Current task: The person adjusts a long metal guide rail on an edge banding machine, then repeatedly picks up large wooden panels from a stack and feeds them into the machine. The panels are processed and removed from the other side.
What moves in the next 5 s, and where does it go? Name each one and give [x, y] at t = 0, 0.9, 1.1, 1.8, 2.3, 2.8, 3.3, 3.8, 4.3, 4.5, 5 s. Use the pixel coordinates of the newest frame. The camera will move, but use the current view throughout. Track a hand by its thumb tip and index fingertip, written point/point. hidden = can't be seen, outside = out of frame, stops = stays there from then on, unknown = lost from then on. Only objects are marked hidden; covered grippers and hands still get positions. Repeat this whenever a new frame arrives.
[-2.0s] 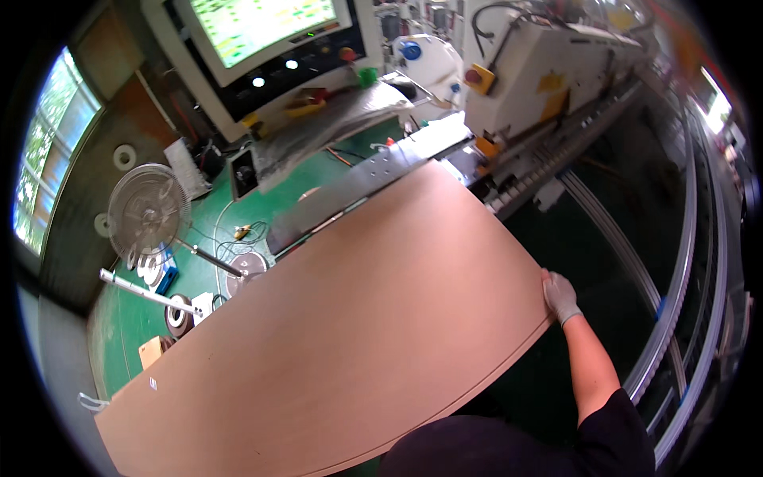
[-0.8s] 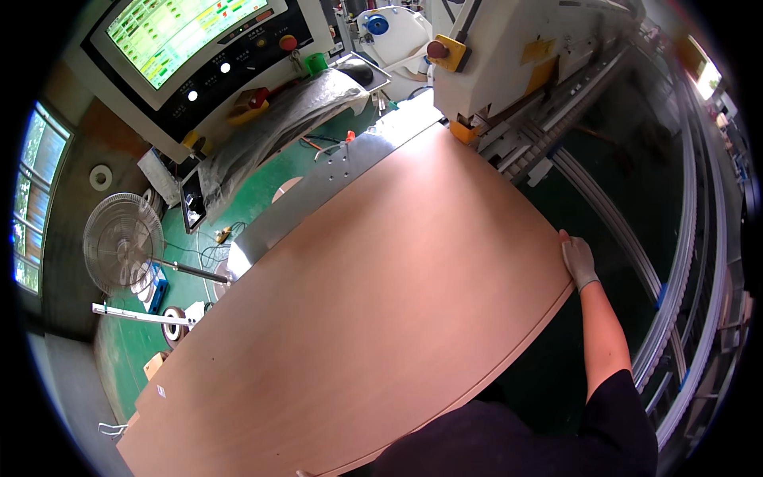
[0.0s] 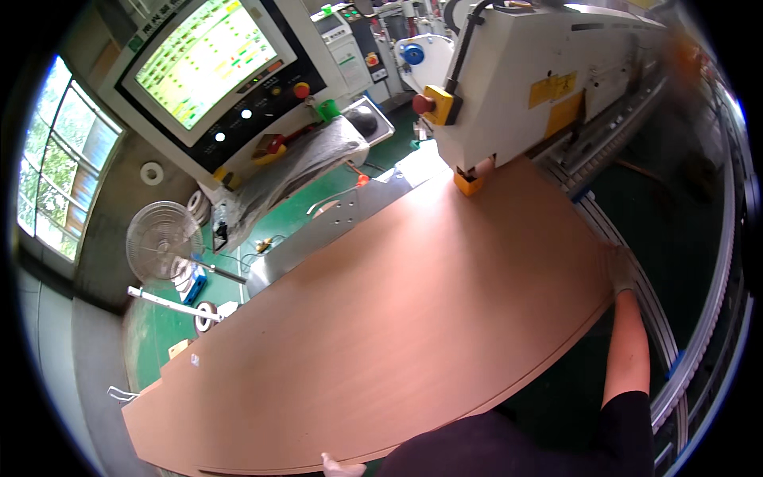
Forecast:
large wooden panel: [411, 316] [359, 361] [370, 355] [328, 371] [401, 321] [421, 321] [482, 271] [534, 236] [565, 209] [567, 191] [536, 182]
long metal roller guide rail: [614, 137] [614, 137] [614, 137] [614, 137] [614, 137] [614, 137] [614, 137] [614, 137] [614, 137] [614, 137] [457, 281]
left hand: [323, 455]/[346, 448] [362, 449]/[385, 440] [360, 452]/[379, 442] [327, 463]/[355, 454] [282, 466]/[296, 462] [296, 409]/[300, 400] [342, 310]/[335, 284] [352, 264]/[337, 238] [348, 263]/[335, 239] [346, 260]/[334, 237] [355, 347]/[342, 330]
right hand: [598, 248]/[603, 251] [559, 259]/[568, 247] [550, 267]/[559, 254] [519, 297]/[531, 280] [500, 347]/[509, 330] [479, 387]/[495, 374] [524, 370]/[508, 359] [571, 343]/[558, 336] [588, 323]/[581, 319] [589, 320]/[583, 322] [376, 317]/[378, 303]

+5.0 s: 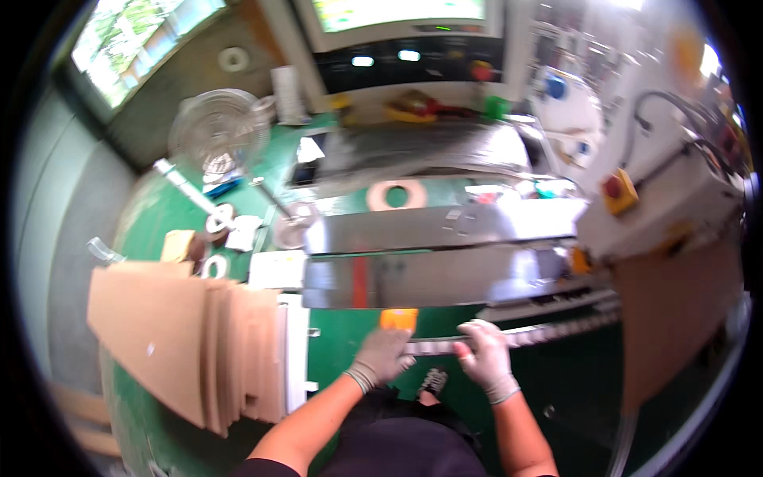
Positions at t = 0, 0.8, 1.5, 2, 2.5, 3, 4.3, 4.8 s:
long wooden panel with label: [149, 334] [149, 334] [149, 334] [149, 334] [149, 334] [146, 333] [199, 386] [240, 388]
long metal roller guide rail: [525, 336] [466, 354] [448, 359] [441, 353] [451, 354] [449, 358] [523, 461] [523, 461]
left hand: [411, 353]/[406, 328] [208, 437]/[224, 435] [199, 420]/[208, 425] [197, 423]/[205, 427] [196, 424]/[203, 427] [188, 417]/[200, 421] [315, 467]/[333, 462] [224, 440]/[234, 429]
right hand: [461, 344]/[469, 332] [413, 317]/[428, 323] [405, 320]/[421, 332] [403, 323]/[416, 331] [405, 322]/[419, 333] [406, 321]/[419, 333] [320, 451]/[319, 452] [474, 440]/[470, 440]

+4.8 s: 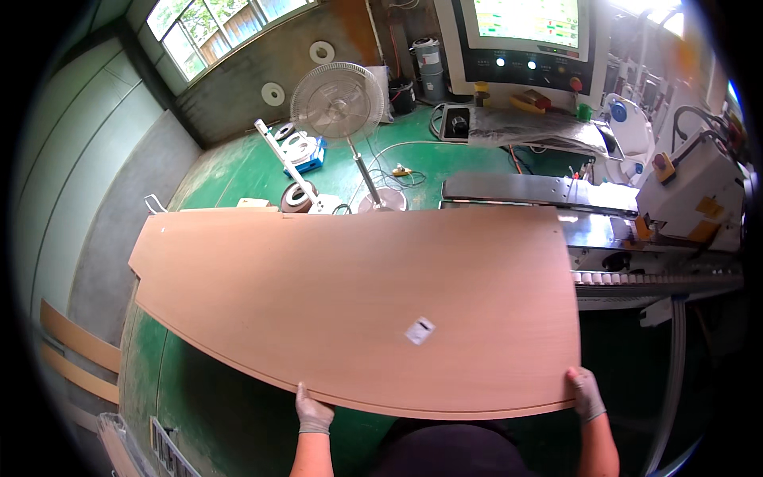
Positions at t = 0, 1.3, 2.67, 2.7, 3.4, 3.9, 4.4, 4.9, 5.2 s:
long wooden panel with label: [364, 304] [397, 296] [354, 280] [354, 281] [376, 285] [384, 257] [386, 261] [391, 276] [387, 284]
left hand: [300, 382]/[313, 372] [276, 355]/[297, 350] [286, 338]/[294, 340] stops
right hand: [570, 370]/[563, 375] [624, 352]/[617, 365] [620, 346]/[615, 345] [621, 349]/[619, 346] [615, 314]/[617, 319] [593, 286]/[602, 287] [585, 286]/[598, 283] [583, 291]/[601, 281] [580, 299]/[598, 286]

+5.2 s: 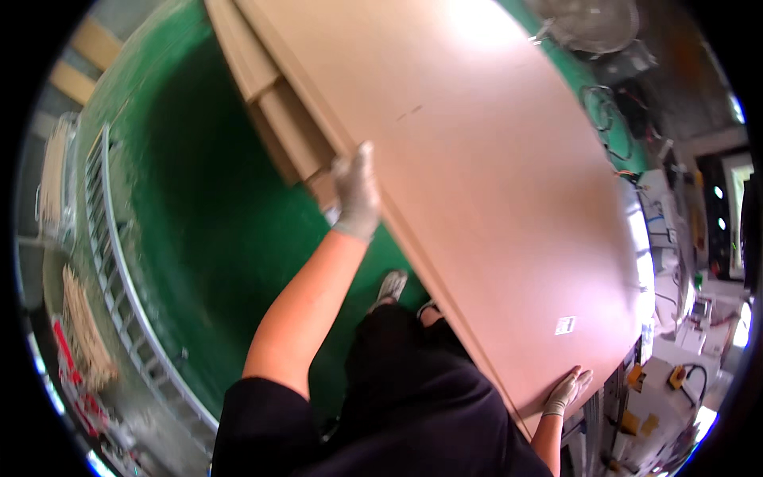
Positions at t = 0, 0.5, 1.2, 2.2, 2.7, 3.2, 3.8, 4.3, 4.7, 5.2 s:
long wooden panel with label: [495, 179] [477, 152] [541, 233] [531, 214] [527, 220] [534, 227] [548, 251] [549, 260] [539, 268] [571, 316]
left hand: [368, 144]/[368, 147] [355, 154]/[359, 151] [340, 144]/[364, 147] [345, 149]/[370, 149] [345, 153]/[366, 153] [345, 147]/[365, 154] [344, 150]/[365, 159] [349, 161]/[347, 166] unknown
right hand: [581, 367]/[593, 372] [571, 371]/[584, 371] [535, 427]/[544, 433] [546, 433]/[536, 433] [546, 434]/[535, 433] [542, 434]/[531, 432] [543, 438]/[532, 437] [547, 441]/[533, 442] [547, 450]/[537, 449] [549, 461]/[540, 458]

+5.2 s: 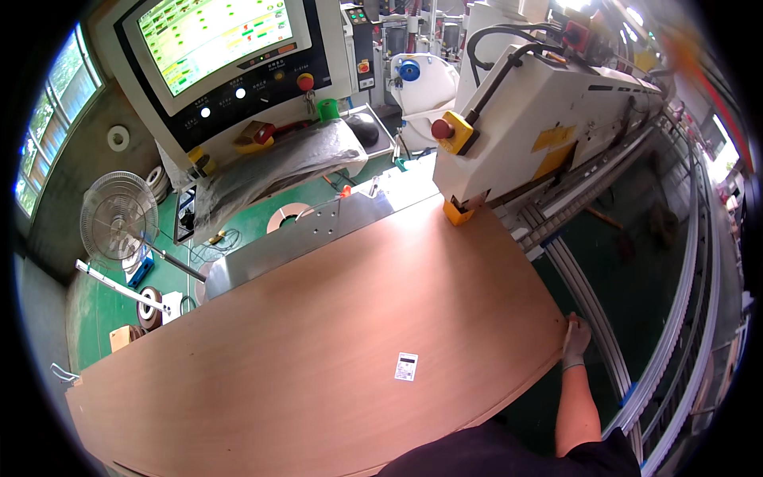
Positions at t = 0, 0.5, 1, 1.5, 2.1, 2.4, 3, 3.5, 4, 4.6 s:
long wooden panel with label: [340, 352] [370, 345] [334, 366] [324, 364] [352, 365] [372, 369] [392, 340] [422, 329] [412, 354] [467, 327]
left hand: outside/[261, 466] [297, 471]/[313, 458] [350, 453]/[382, 438] [359, 454]/[376, 448] [324, 464]/[352, 457] [320, 463]/[355, 462] [320, 460]/[361, 468] [322, 457]/[358, 462] [271, 468]/[276, 460] [313, 379]/[296, 357]
right hand: [575, 313]/[569, 320] [597, 287]/[597, 289] [579, 278]/[587, 272] [548, 269]/[558, 254] [487, 298]/[502, 278] [486, 309]/[501, 288] [506, 293]/[521, 275] [504, 293]/[518, 276] [495, 304]/[508, 288] [540, 353]/[559, 342]

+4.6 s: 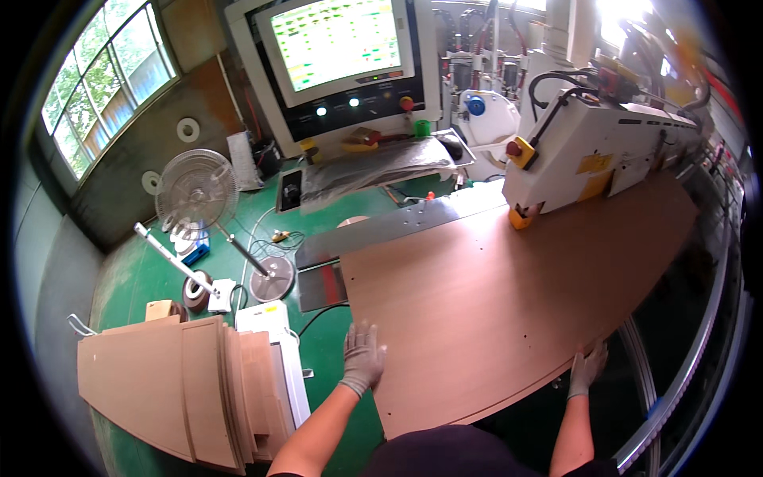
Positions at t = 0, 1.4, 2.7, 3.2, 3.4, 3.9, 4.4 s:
long wooden panel with label: [525, 298] [608, 245] [669, 246] hidden hidden hidden hidden
wooden panel with label: [134, 382] [134, 382] [134, 382] [117, 411] [116, 395] [104, 420] [126, 439]
left hand: [381, 347]/[369, 327] [438, 287]/[420, 261] [233, 438]/[228, 437] [199, 463]/[208, 464] [195, 450]/[209, 458] [211, 462]/[225, 469] outside
right hand: [577, 348]/[594, 340] [574, 360]/[566, 354] [522, 374]/[522, 379] [463, 404]/[466, 403] [482, 420]/[484, 411] [411, 426]/[417, 419] outside

